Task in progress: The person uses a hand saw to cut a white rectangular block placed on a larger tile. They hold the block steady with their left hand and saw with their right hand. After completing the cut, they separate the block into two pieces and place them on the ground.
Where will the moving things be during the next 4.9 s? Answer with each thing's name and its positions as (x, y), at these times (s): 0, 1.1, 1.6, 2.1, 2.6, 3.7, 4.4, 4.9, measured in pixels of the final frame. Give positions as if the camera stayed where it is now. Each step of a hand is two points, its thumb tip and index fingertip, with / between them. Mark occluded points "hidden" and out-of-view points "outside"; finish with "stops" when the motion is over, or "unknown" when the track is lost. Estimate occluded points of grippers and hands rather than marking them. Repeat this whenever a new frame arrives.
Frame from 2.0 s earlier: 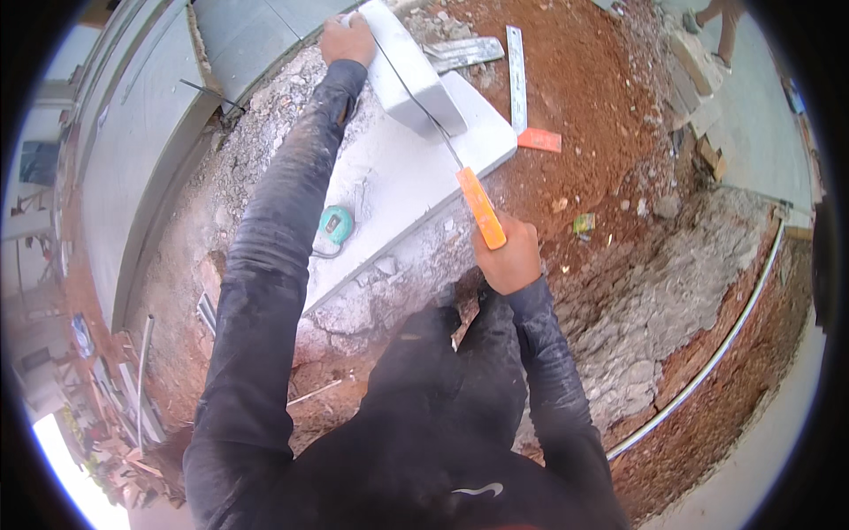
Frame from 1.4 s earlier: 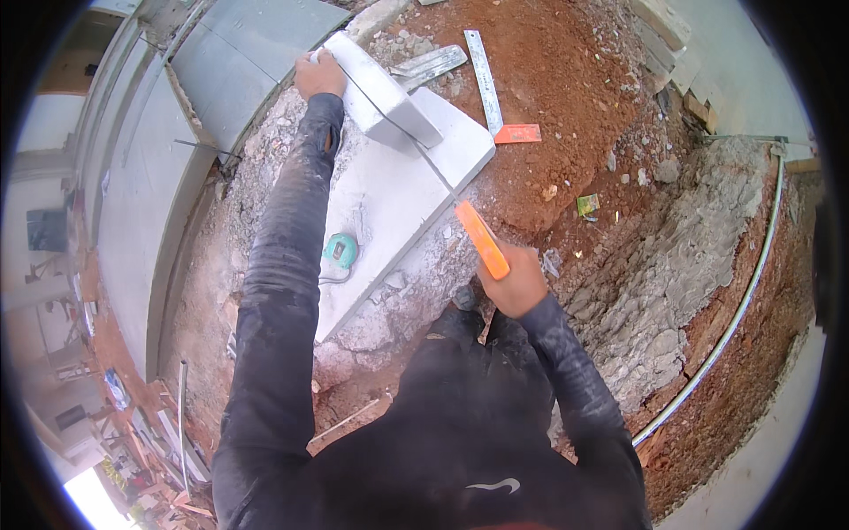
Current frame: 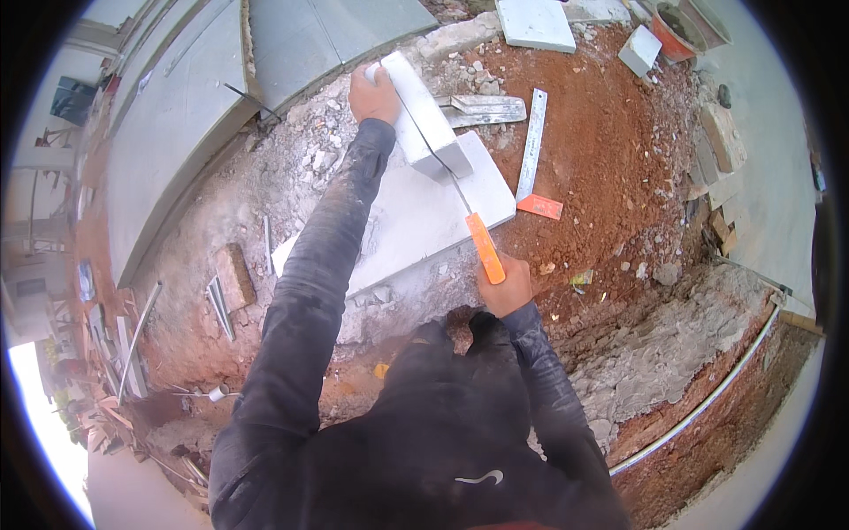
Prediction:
hand saw with orange handle: (455, 183) (540, 163) (503, 126) (503, 126) (503, 126) (525, 164) (522, 158) (522, 158)
white block with saw cut: (422, 122) (426, 118) (420, 120) (422, 123) (441, 157) (435, 169) (453, 159) (413, 159)
left hand: (381, 68)/(367, 68) (366, 78)/(352, 82) (367, 79)/(356, 82) (373, 80)/(364, 84) (428, 164)/(405, 131) (388, 145)/(387, 140) (391, 121)/(426, 110) (379, 160)/(369, 130)
right hand: (483, 274)/(487, 268) (558, 238)/(572, 231) (438, 77)/(443, 72) (387, 74)/(388, 69) (474, 141)/(457, 118) (536, 260)/(544, 232) (477, 128)/(466, 138) (464, 146)/(436, 134)

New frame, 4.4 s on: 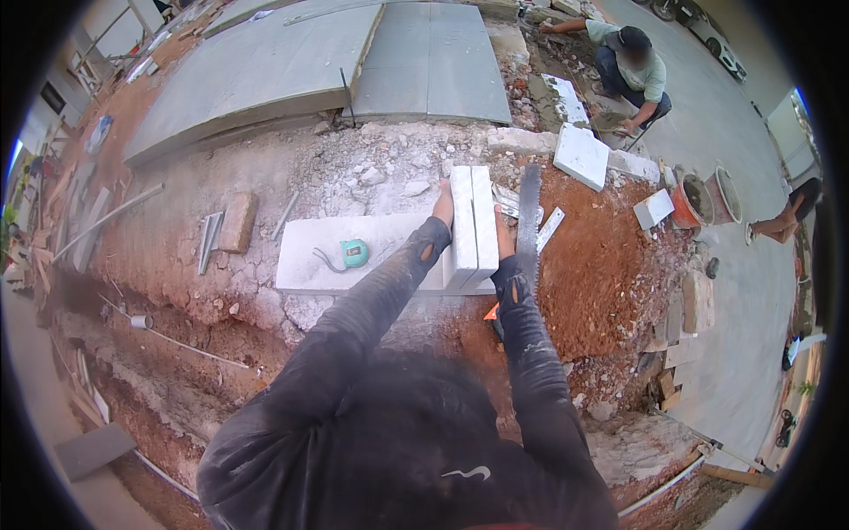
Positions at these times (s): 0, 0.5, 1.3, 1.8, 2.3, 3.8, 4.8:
hand saw with orange handle: (527, 246) (527, 246) (520, 261) (507, 266) (459, 286) (454, 265) (461, 289)
white block with saw cut: (471, 228) (450, 209) (449, 216) stops
left hand: (443, 176)/(470, 183) (430, 194)/(430, 172) (427, 178)/(425, 178) (431, 176)/(432, 179) (434, 173)/(440, 181) (438, 172)/(433, 176) (433, 178)/(431, 187)
right hand: (501, 213)/(487, 217) (490, 217)/(472, 201) (484, 322)/(496, 313) (496, 366)/(493, 370) (458, 388)/(463, 391) (466, 341)/(468, 350) (466, 384)/(468, 390)

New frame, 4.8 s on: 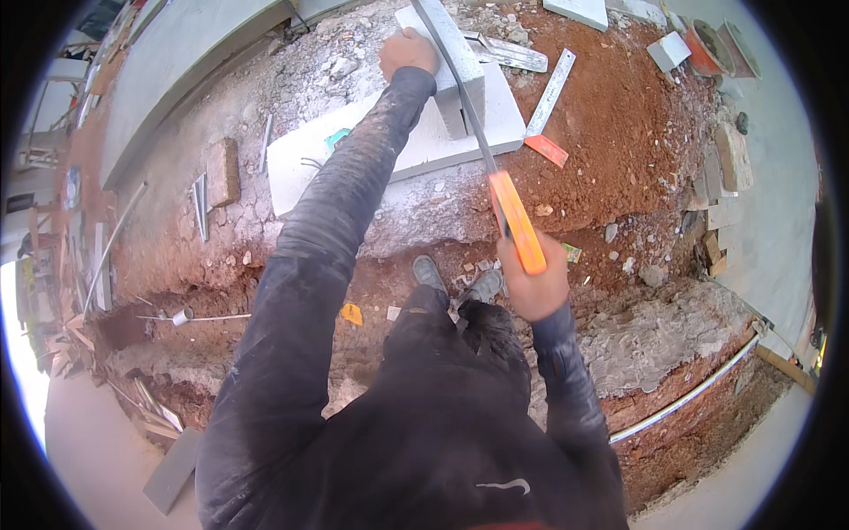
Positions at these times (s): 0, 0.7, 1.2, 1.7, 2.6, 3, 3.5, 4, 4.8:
hand saw with orange handle: (478, 132) (489, 124) (471, 113) (486, 138) (492, 171) (491, 153) (503, 203) (507, 218) (500, 171)
white block with saw cut: (448, 69) (462, 64) (446, 62) (467, 67) (463, 61) (467, 63) (466, 63) (476, 68) (476, 63)
left hand: (410, 30)/(413, 42) (419, 23)/(418, 36) (408, 15)/(414, 32) (413, 23)/(411, 38) (425, 19)/(426, 34) (424, 19)/(426, 35) (428, 17)/(429, 31) stops
right hand: (514, 257)/(518, 266) (518, 246)/(522, 255) (502, 219)/(507, 227) (507, 258)/(510, 265) (505, 286)/(506, 292) (504, 276)/(503, 276) (506, 319)/(509, 310) (511, 320)/(511, 320) (506, 286)/(510, 286)

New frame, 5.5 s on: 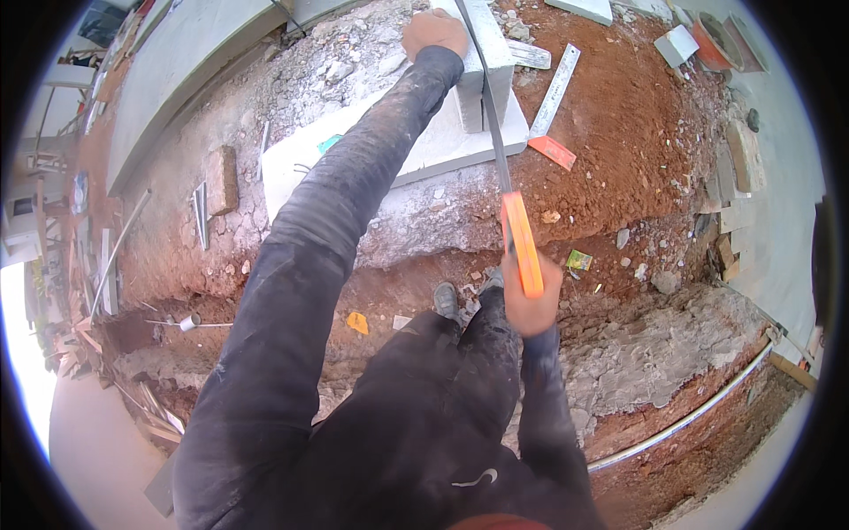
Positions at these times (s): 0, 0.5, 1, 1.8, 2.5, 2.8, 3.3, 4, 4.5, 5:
hand saw with orange handle: (497, 143) (492, 106) (491, 106) (517, 140) (511, 150) (509, 107) (505, 99) (373, 140) (370, 151) (369, 158)
white block with saw cut: (480, 60) (476, 52) (475, 47) (501, 49) (498, 52) (497, 48) (496, 58) (399, 76) (383, 84) (374, 89)
left hand: (437, 9)/(433, 25) (435, 12)/(432, 26) (444, 13)/(444, 27) (464, 9)/(463, 24) (461, 9)/(460, 23) (460, 8)/(461, 19) (431, 2)/(465, 21) (344, 27)/(363, 39) (342, 40)/(353, 54) (331, 40)/(338, 54)
right hand: (506, 264)/(511, 272) (510, 232)/(513, 244) (518, 226)/(520, 238) (527, 276)/(527, 280) (514, 288)/(515, 279) (519, 221)/(523, 230) (517, 229)/(521, 237) (393, 250)/(402, 265) (393, 255)/(399, 267) (383, 261)/(389, 267)

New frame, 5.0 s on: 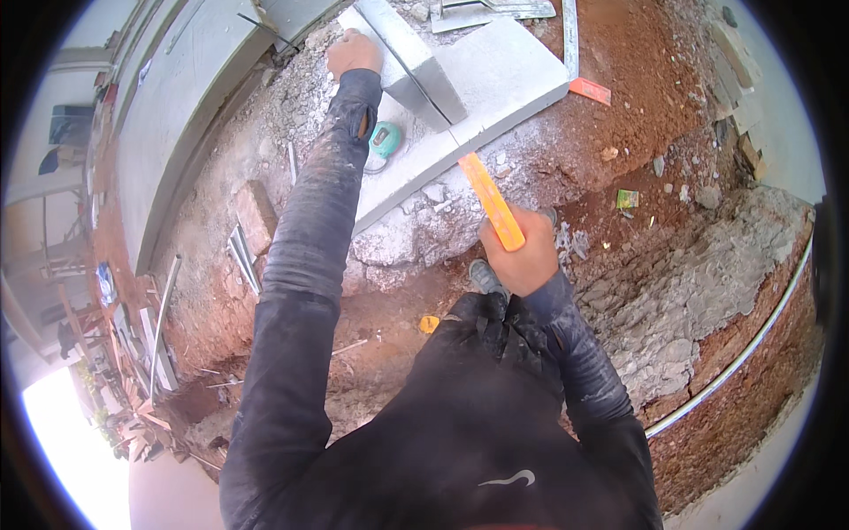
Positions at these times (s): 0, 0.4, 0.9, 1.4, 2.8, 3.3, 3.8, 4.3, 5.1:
hand saw with orange handle: (446, 125) (438, 111) (446, 115) (459, 130) (448, 93) (478, 138) (499, 167) (501, 159) (520, 168)
white block with saw cut: (405, 69) (399, 59) (416, 55) (415, 47) (427, 43) (434, 42) (444, 43) (452, 45) (449, 32)
left hand: (344, 30)/(353, 45) (351, 26)/(358, 38) (355, 20)/(362, 34) (360, 23)/(372, 33) (386, 19)/(380, 18) (386, 19)/(382, 16) (384, 11)/(381, 11) (384, 13)/(381, 17) (394, 6)/(401, 12)
right hand: (495, 230)/(501, 235) (490, 222)/(498, 231) (501, 234)/(506, 240) (511, 259)/(515, 264) (513, 216)/(523, 233) (527, 275)/(530, 279) (533, 299)/(531, 283) (532, 272)/(533, 267) (552, 293)/(554, 299)

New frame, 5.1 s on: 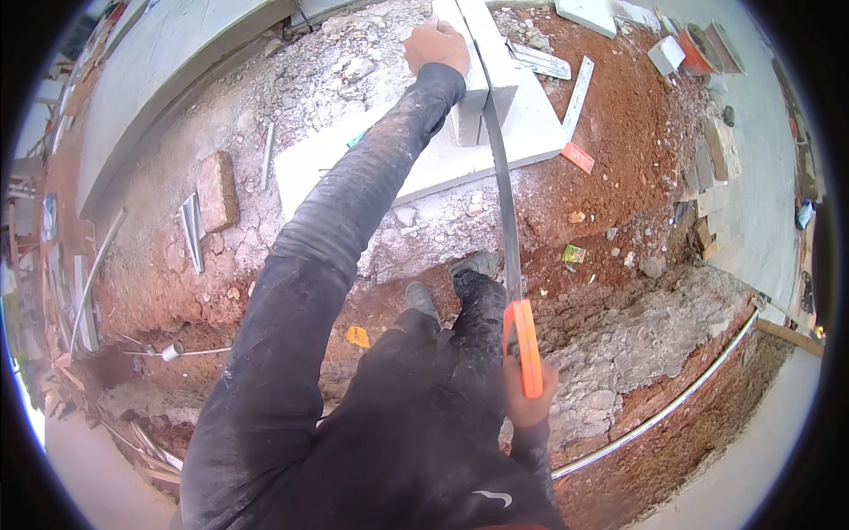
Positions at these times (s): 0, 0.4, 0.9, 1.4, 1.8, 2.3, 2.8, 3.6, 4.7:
hand saw with orange handle: (508, 219) (502, 182) (508, 209) (511, 216) (513, 142) (529, 106) (656, 80) (569, 87) (583, 81)
white block with saw cut: (480, 69) (482, 68) (490, 70) (498, 65) (503, 63) (505, 62) (491, 64) (494, 66) (469, 64)
left hand: (443, 25)/(444, 32) (446, 26)/(442, 28) (457, 21)/(455, 25) (467, 20)/(462, 19) (470, 17)/(464, 15) (472, 17)/(470, 19) (468, 26)/(460, 24) (485, 34)/(441, 24) (479, 146)/(449, 103)
right hand: (511, 337)/(511, 342) (510, 312)/(511, 316) (505, 333)/(505, 331) (499, 334)/(501, 322) (507, 270)/(505, 279) (517, 200)/(521, 216) (649, 289)/(659, 309) (562, 152)/(569, 135) (522, 82)/(499, 69)

